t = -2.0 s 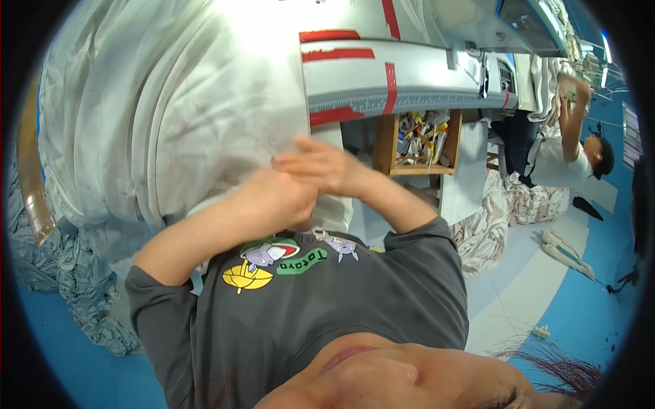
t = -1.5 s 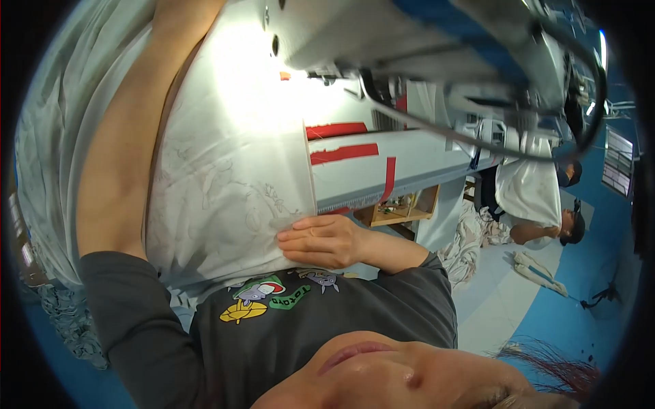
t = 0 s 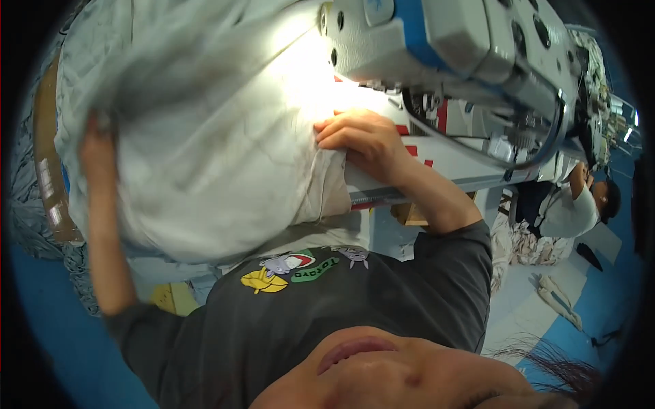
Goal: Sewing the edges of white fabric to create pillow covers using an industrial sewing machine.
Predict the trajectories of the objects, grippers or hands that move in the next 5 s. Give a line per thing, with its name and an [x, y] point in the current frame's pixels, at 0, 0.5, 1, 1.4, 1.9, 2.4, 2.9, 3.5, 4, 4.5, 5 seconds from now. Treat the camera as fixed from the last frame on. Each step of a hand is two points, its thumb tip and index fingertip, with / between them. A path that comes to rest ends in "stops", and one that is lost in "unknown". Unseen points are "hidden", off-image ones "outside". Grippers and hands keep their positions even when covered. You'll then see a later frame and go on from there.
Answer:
large white floral fabric cover with beige underside: [215, 143] [234, 148] [222, 172] [212, 180] [242, 190] [236, 174] [250, 160] [289, 124] [284, 109] [278, 104] [198, 104]
left hand: [112, 122]/[97, 112] outside [171, 165]/[160, 130] [290, 229]/[285, 221] [241, 234]/[249, 227] [326, 255]/[320, 255] [344, 141]/[337, 124] outside outside outside [138, 147]/[123, 137]
right hand: [338, 150]/[332, 146] [266, 245]/[250, 237] [286, 268]/[278, 246] [303, 263]/[290, 254] [317, 250]/[310, 244] [315, 279]/[313, 273] [341, 235]/[331, 233] [350, 227]/[339, 224] [353, 188]/[339, 185] [351, 141]/[343, 134] [350, 136]/[348, 133]

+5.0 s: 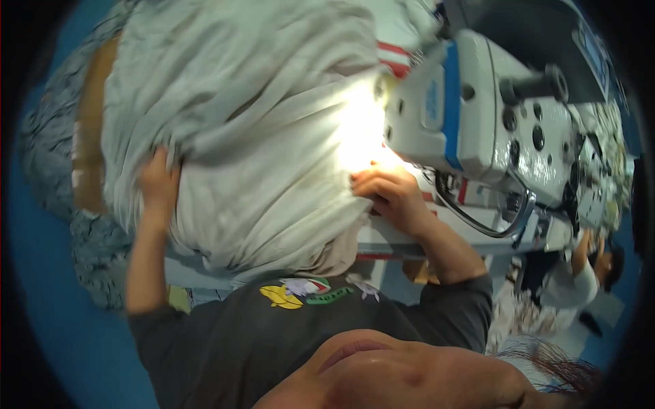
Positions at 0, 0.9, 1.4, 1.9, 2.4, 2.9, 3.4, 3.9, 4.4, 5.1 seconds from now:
large white floral fabric cover with beige underside: [241, 143] [250, 203] [275, 285] [229, 222] [238, 230] [250, 224] [257, 220] [304, 194] [311, 172] [309, 163]
left hand: [179, 160]/[167, 147] [231, 206]/[222, 156] [274, 293]/[255, 251] [175, 256]/[176, 221] [253, 243]/[256, 244] [325, 316]/[320, 314] [352, 276]/[351, 271] [347, 52]/[341, 48] [360, 7]/[342, 4] outside
right hand: [364, 200]/[362, 198] [290, 315]/[276, 283] [301, 321]/[299, 278] [267, 316]/[261, 296] [305, 308]/[298, 299] [314, 311]/[317, 310] [344, 288]/[335, 283] [354, 280]/[346, 279] [360, 259]/[353, 254] [368, 208]/[360, 204]

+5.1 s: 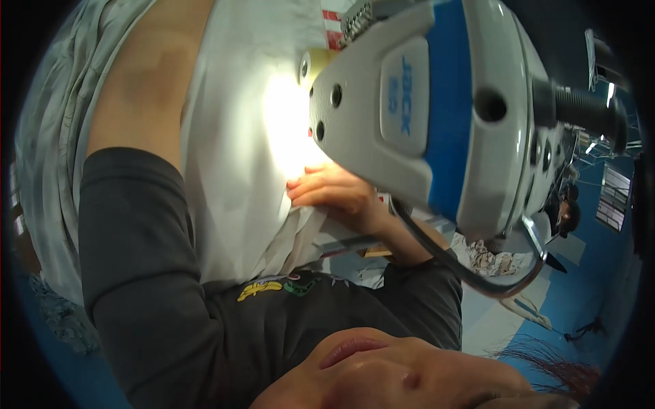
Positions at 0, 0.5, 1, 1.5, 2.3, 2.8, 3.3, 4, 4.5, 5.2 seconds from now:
large white floral fabric cover with beige underside: [230, 164] [186, 220] [170, 230] [186, 269] [189, 257] [185, 233] [218, 221] [229, 187] [222, 158] [165, 178]
left hand: outside [257, 287]/[264, 254] [256, 315]/[257, 309] [257, 321]/[251, 326] [293, 326]/[284, 327] [288, 306]/[280, 303] [247, 79]/[226, 59] outside outside [105, 195]/[84, 186]
right hand: [308, 204]/[298, 203] [348, 189]/[322, 157] [252, 310]/[240, 303] [258, 316]/[256, 314] [237, 281]/[225, 251] [318, 274]/[313, 269] [299, 288]/[293, 286] [306, 274]/[296, 274] [307, 221]/[299, 215] [312, 199]/[298, 203]

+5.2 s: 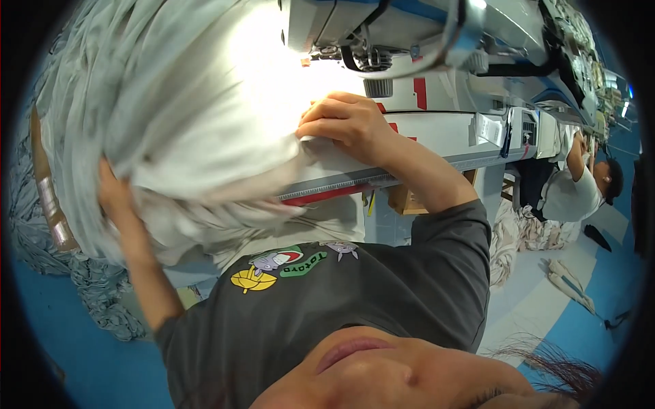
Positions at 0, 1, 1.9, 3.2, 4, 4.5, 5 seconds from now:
large white floral fabric cover with beige underside: [184, 133] [180, 92] [197, 93] [182, 102] [176, 112] [174, 95] [175, 91]
left hand: [135, 164]/[116, 161] [278, 184]/[300, 107] [324, 192]/[366, 149] [311, 161]/[303, 163] [296, 117]/[300, 111] [290, 98]/[292, 92] [278, 105]/[311, 85]
right hand: [321, 132]/[304, 133] [332, 125]/[319, 116] [342, 166]/[340, 163] [454, 43]/[441, 36] [333, 131]/[322, 117] [326, 145]/[315, 123] [385, 84]/[387, 81]

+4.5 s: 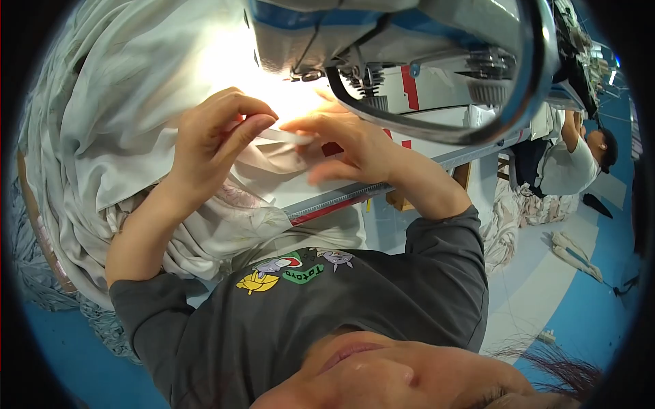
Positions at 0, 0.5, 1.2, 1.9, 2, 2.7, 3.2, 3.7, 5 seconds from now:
large white floral fabric cover with beige underside: [143, 138] [144, 132] [148, 122] [143, 138] [143, 137] [140, 138] [148, 177] [135, 200] [169, 212]
left hand: [267, 123]/[267, 116] [257, 127]/[288, 102] [244, 133]/[274, 110] [261, 128]/[283, 94] [260, 122]/[278, 88] [247, 106]/[256, 94] [153, 90]/[145, 76] [87, 275]/[78, 268] [69, 210]/[56, 193]
right hand: [313, 162]/[299, 141] [369, 87]/[371, 83] [334, 142]/[351, 116] [318, 108]/[300, 92] [325, 103]/[309, 88] [356, 58]/[357, 47] [354, 67]/[360, 65] [216, 281]/[205, 249] [284, 302]/[266, 275]

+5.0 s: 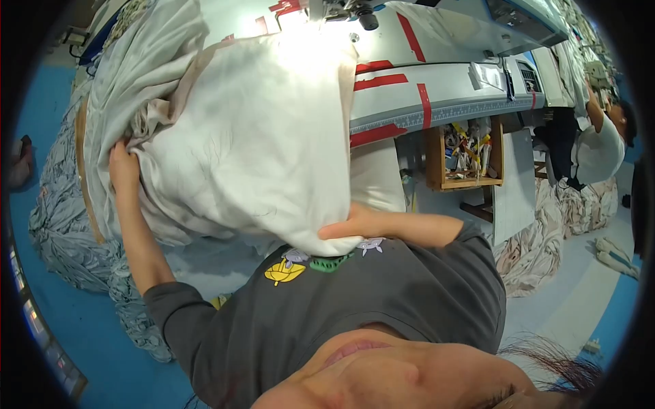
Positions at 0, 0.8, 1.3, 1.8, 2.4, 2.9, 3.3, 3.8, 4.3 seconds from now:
large white floral fabric cover with beige underside: [230, 138] [243, 144] [243, 147] [245, 145] [248, 144] [270, 141] [275, 114] [273, 94] [242, 114]
left hand: [133, 142]/[126, 126] [319, 75]/[320, 50] [343, 182]/[333, 185] [326, 191]/[323, 192] [354, 207]/[343, 205] [311, 71]/[318, 58] [290, 34]/[290, 22] outside [187, 149]/[165, 131]
right hand: [321, 223]/[307, 203] [329, 229]/[341, 228] [328, 231]/[333, 231] [334, 177]/[329, 173] [367, 209]/[365, 193] [361, 179]/[353, 177] [364, 161]/[357, 161] [356, 123]/[349, 121] [345, 106]/[336, 103]

